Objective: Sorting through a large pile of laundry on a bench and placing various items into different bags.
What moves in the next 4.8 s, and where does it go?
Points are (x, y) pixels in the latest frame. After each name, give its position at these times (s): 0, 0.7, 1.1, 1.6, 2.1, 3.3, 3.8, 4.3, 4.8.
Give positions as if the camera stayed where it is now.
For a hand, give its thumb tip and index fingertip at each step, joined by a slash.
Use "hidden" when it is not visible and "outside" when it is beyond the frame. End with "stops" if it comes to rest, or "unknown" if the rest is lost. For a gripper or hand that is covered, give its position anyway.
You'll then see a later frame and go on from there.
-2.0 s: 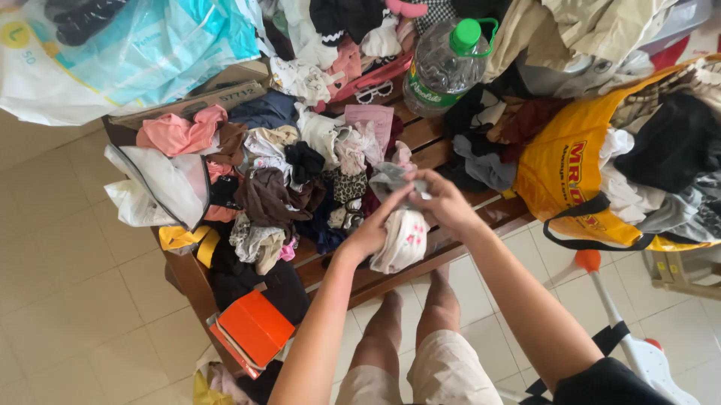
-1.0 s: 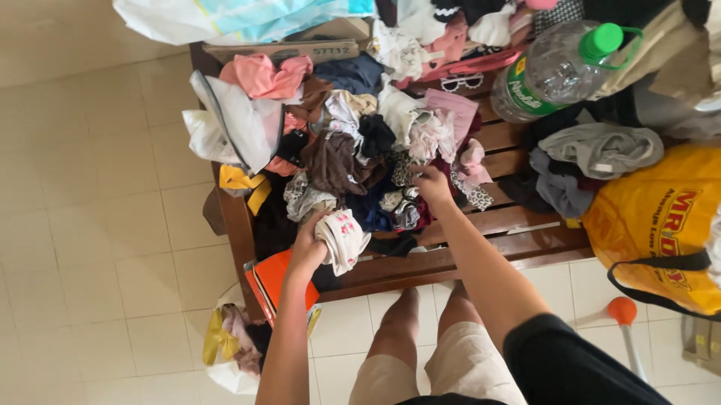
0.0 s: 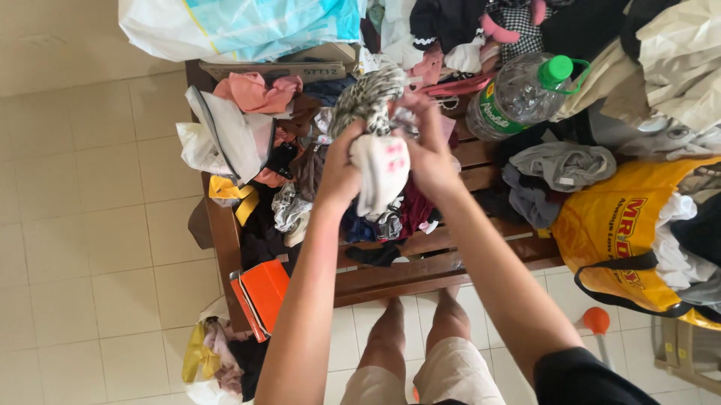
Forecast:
white cloth with pink flowers: (380, 171) (296, 216) (296, 214) (315, 213) (353, 238) (391, 228) (396, 225) (322, 262) (235, 377)
leopard print garment: (370, 99) (344, 194) (355, 181) (368, 199) (383, 218) (423, 190) (433, 206) hidden hidden
small leopard print garment: (450, 202) (450, 202) (450, 202) (450, 202) (450, 202) (510, 133) (406, 179) (367, 212) (227, 310)
rust orange garment: hidden (396, 154) (524, 105) (407, 154) stops
left hand: (375, 149)/(376, 128) (281, 184)/(295, 178) (278, 197)/(280, 182) (297, 181)/(313, 176) (339, 232)/(348, 215) (380, 220)/(390, 159) (387, 208)/(400, 183) (306, 255)/(305, 233) (205, 399)/(200, 385)
right hand: (395, 133)/(400, 103) (439, 128)/(433, 112) (587, 83)/(583, 64) (361, 209)/(356, 152) (389, 204)/(386, 191) (559, 125)/(551, 102) (417, 179)/(405, 146) (360, 186)/(345, 187) (128, 352)/(118, 362)

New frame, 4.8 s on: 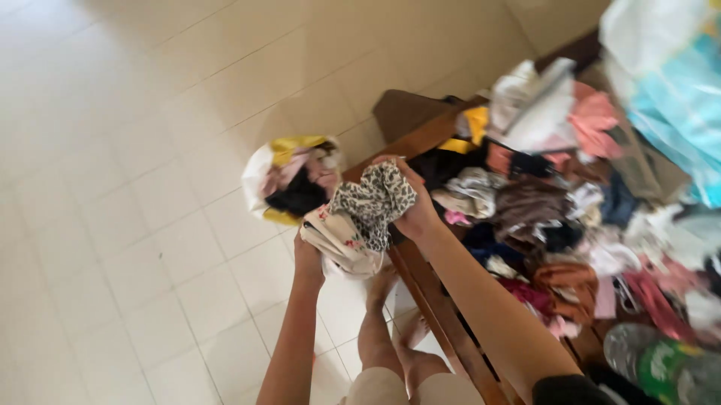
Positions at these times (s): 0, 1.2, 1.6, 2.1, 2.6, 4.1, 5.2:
white cloth with pink flowers: (340, 244) (405, 233) (404, 234) (578, 291) outside outside outside
leopard print garment: hidden (436, 228) (438, 232) (568, 340) outside hidden hidden
small leopard print garment: (373, 200) (278, 199) stops
grey patterned garment: (473, 189) (468, 190) (518, 173) (671, 289) outside outside outside
left hand: (313, 227)/(320, 215) (397, 218)/(400, 200) (401, 222)/(403, 194) (579, 282)/(613, 242) outside outside outside
right hand: (389, 168)/(377, 164) (469, 204)/(475, 195) (588, 182)/(580, 169) outside outside outside outside

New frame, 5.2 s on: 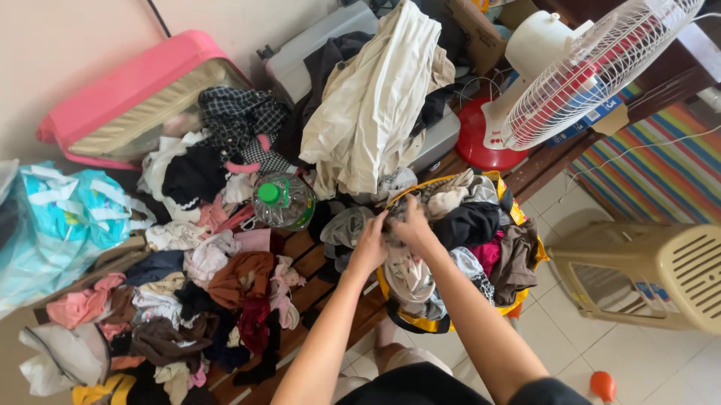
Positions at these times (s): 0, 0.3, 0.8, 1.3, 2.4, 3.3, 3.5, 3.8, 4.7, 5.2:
dark brown garment: (171, 339) (171, 339) (171, 339) (171, 339) outside outside outside outside outside outside
beige garment: (172, 379) (172, 379) (172, 379) (172, 379) (172, 379) (167, 365) (166, 366) (178, 354) (170, 326) (167, 287)
white and lilac patterned garment: (158, 306) (158, 306) (158, 306) (158, 306) (129, 312) (130, 326) (130, 326) (130, 326) (140, 329) (146, 331)
left hand: (381, 240)/(385, 210) (327, 278)/(325, 259) outside/(151, 402) outside outside outside outside outside outside outside
right hand: (390, 220)/(410, 195) (386, 244)/(397, 227) (195, 375)/(186, 369) (145, 342)/(131, 339) (124, 332)/(120, 327) (169, 360)/(172, 355) (165, 354)/(169, 344) (189, 359)/(168, 337) (155, 320)/(156, 310) (141, 320)/(126, 327)

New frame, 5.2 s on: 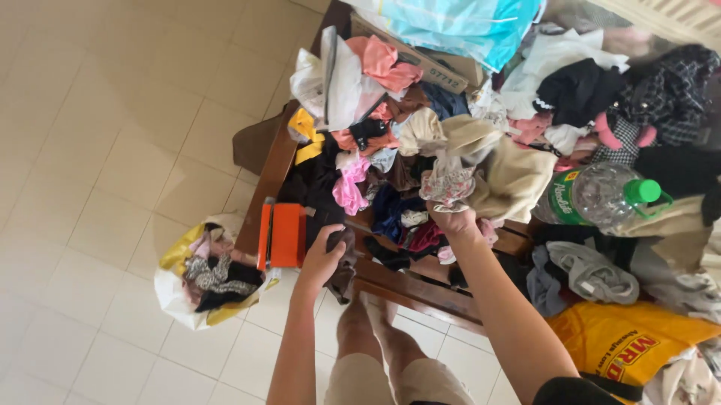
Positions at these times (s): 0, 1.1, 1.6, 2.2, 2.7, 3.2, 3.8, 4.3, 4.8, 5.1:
rust orange garment: (480, 204) (480, 204) (480, 204) (480, 204) (480, 204) (480, 204) (480, 204) (480, 204) (473, 211) (381, 213)
dark brown garment: (339, 261) (246, 389) (219, 384) (304, 317) (558, 377) outside outside stops
beige garment: (505, 174) (237, 262) (233, 298) (233, 298) (233, 298) (233, 298) (233, 298) (233, 298) (233, 298) hidden
white and lilac patterned garment: (448, 186) hidden (137, 306) hidden hidden hidden hidden hidden hidden hidden
left hand: (344, 244)/(339, 227) (234, 370)/(237, 355) (211, 383)/(210, 364) (255, 343)/(236, 298) (540, 384)/(548, 346) outside outside (515, 296)/(518, 286) (410, 239)/(414, 238) (392, 225)/(392, 213)
right hand: (457, 174)/(451, 167) (150, 317)/(149, 299) (164, 314)/(167, 308) (357, 308)/(332, 284) outside outside outside (543, 310)/(547, 287) (443, 214)/(447, 207) (397, 260)/(387, 247)

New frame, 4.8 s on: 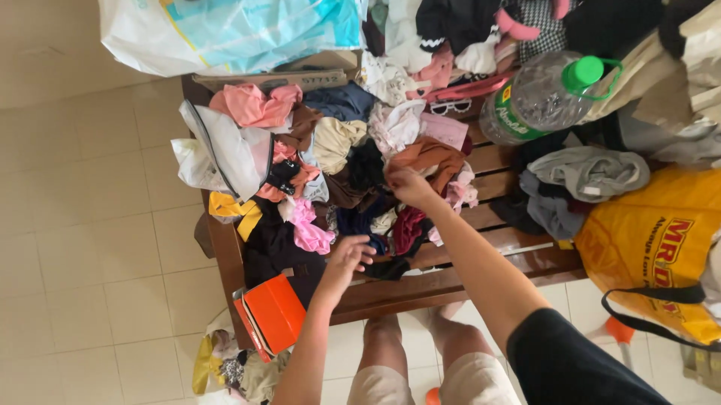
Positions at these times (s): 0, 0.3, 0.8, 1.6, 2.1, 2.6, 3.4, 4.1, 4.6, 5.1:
rust orange garment: (426, 165) (324, 232) (358, 234) (380, 268) (373, 216) (497, 228) (571, 161) stops
peach satin garment: hidden (415, 164) (421, 158) (431, 221) (428, 229) (451, 300) (404, 232) (349, 244) (364, 181) (297, 266)
pale pink printed garment: (395, 126) (395, 126) (395, 126) (395, 126) (395, 126) (395, 126) (395, 126) (428, 171) (376, 219) (271, 233)
maroon garment: (408, 228) (408, 228) (408, 228) (408, 228) (408, 228) (408, 228) (408, 228) (408, 228) (408, 228) (432, 199)
left hand: (358, 246)/(367, 240) (342, 237)/(337, 224) (365, 241)/(353, 211) (402, 250)/(405, 216) (394, 221)/(395, 209) (531, 234)/(538, 216) (393, 232)/(384, 223) (337, 241)/(335, 222) (349, 223)/(342, 183) (255, 226)/(260, 215)
right hand: (392, 190)/(392, 181) (349, 284)/(330, 277) (430, 187)/(424, 173) (445, 201)/(418, 198) (450, 208)/(423, 204) (458, 255)/(445, 250) (424, 199)/(421, 196) (449, 169)/(440, 165) (298, 295)/(283, 291) (428, 258)/(438, 235)

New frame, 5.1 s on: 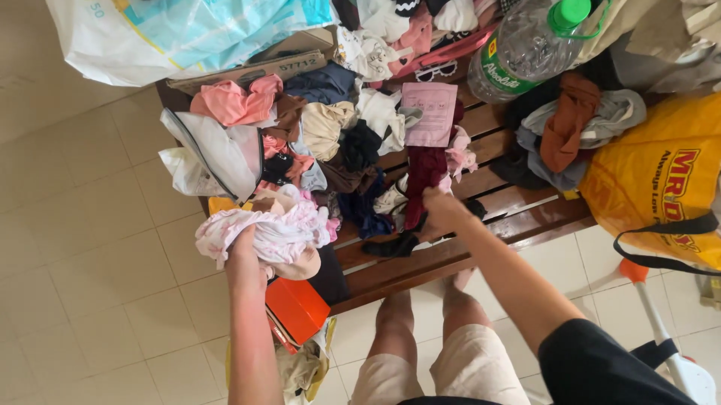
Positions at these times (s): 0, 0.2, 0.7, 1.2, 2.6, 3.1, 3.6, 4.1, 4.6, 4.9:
peach satin garment: (295, 259) (306, 276) (326, 266) (314, 279) hidden hidden (271, 346) stops
pale pink printed garment: (265, 228) (289, 244) (324, 226) (303, 253) outside outside (294, 316) stops
maroon garment: (425, 178) (444, 159) (453, 123) stops
cream dotted garment with black trim: (391, 197) (391, 197) (391, 197) (411, 152) (239, 382) (241, 401) (250, 313) stops
left hand: (248, 223)/(251, 212) (261, 230)/(265, 222) (314, 220)/(315, 214) (303, 245)/(304, 231) outside outside outside outside/(235, 394) (273, 314)/(271, 296) (279, 293)/(278, 275)
right hand: (426, 237)/(434, 213) (477, 162)/(474, 160) (412, 211)/(407, 199) (461, 131)/(458, 130) outside outside outside (279, 348)/(271, 348) (306, 226)/(301, 217) (266, 226)/(259, 210)

